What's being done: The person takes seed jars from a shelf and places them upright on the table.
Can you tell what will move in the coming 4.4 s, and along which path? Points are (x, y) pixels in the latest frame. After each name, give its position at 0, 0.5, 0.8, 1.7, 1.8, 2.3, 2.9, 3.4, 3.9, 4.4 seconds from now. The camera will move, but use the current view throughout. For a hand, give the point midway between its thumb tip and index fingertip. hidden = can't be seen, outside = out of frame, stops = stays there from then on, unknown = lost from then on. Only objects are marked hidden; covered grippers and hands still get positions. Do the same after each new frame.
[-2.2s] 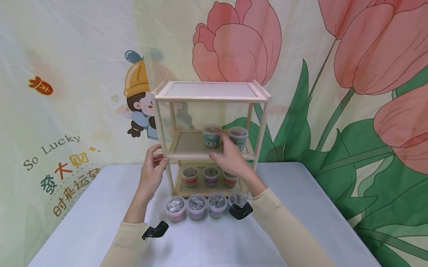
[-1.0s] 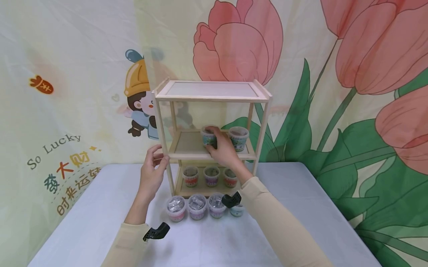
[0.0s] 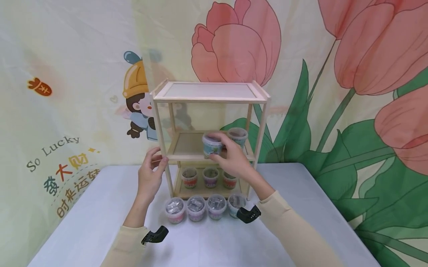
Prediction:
seed jar with teal label: (212, 145) (238, 161) (255, 171) (261, 196) (261, 197) (259, 205) stops
right hand: (207, 146) (233, 165) (251, 174) (258, 199) (257, 201) (255, 208) (254, 209) (256, 209) (255, 183) (240, 152)

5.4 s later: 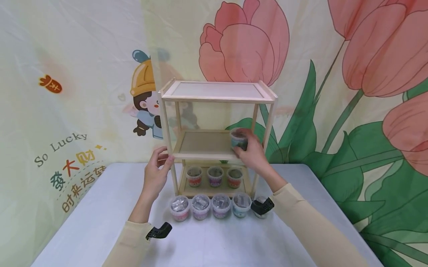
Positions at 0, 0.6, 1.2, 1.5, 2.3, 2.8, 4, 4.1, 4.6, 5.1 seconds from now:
seed jar with teal label: (239, 139) (219, 155) (202, 204) (193, 220) (185, 227) stops
right hand: (234, 138) (214, 158) (196, 207) (187, 225) (179, 232) (183, 233) (196, 172) (195, 173) (190, 176) (188, 178)

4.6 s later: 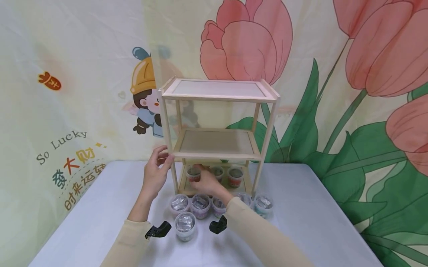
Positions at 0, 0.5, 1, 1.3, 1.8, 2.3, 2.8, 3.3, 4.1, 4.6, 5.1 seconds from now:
seed jar with red label: (194, 174) (192, 176) (191, 175) (190, 175) (200, 173) (215, 190) (216, 210) (211, 222) stops
right hand: (190, 175) (189, 177) (186, 177) (185, 176) (197, 174) (211, 193) (211, 214) (207, 225) (205, 228) (215, 220) (219, 181)

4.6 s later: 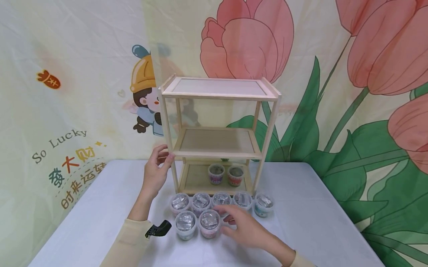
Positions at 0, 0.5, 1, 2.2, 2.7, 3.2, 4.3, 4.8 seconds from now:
seed jar with purple label: (216, 174) (216, 174) (216, 174) (213, 171) (215, 171) (225, 181) (237, 210) (235, 221)
right hand: (215, 219) (220, 180) (213, 171) (208, 172) (210, 172) (220, 182) (231, 214) (230, 225)

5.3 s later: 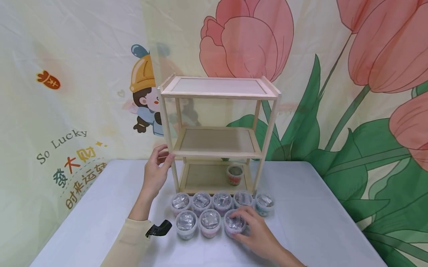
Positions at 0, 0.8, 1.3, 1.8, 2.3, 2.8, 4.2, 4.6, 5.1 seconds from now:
seed jar with red label: (235, 174) (235, 174) (235, 174) (235, 174) (234, 174) (234, 174) (241, 178) (256, 189) (266, 206)
right hand: (229, 228) (232, 229) (246, 206) (237, 179) (229, 172) (230, 175) (236, 181) (251, 191) (260, 208)

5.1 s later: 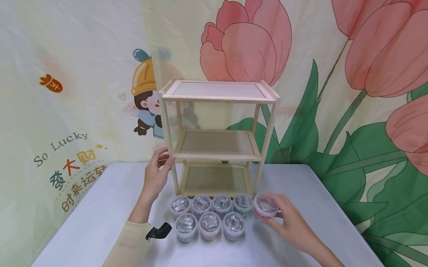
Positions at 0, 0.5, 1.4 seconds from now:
seed jar with red label: (265, 208) (264, 220) (258, 226)
right hand: (260, 210) (258, 222) (253, 230)

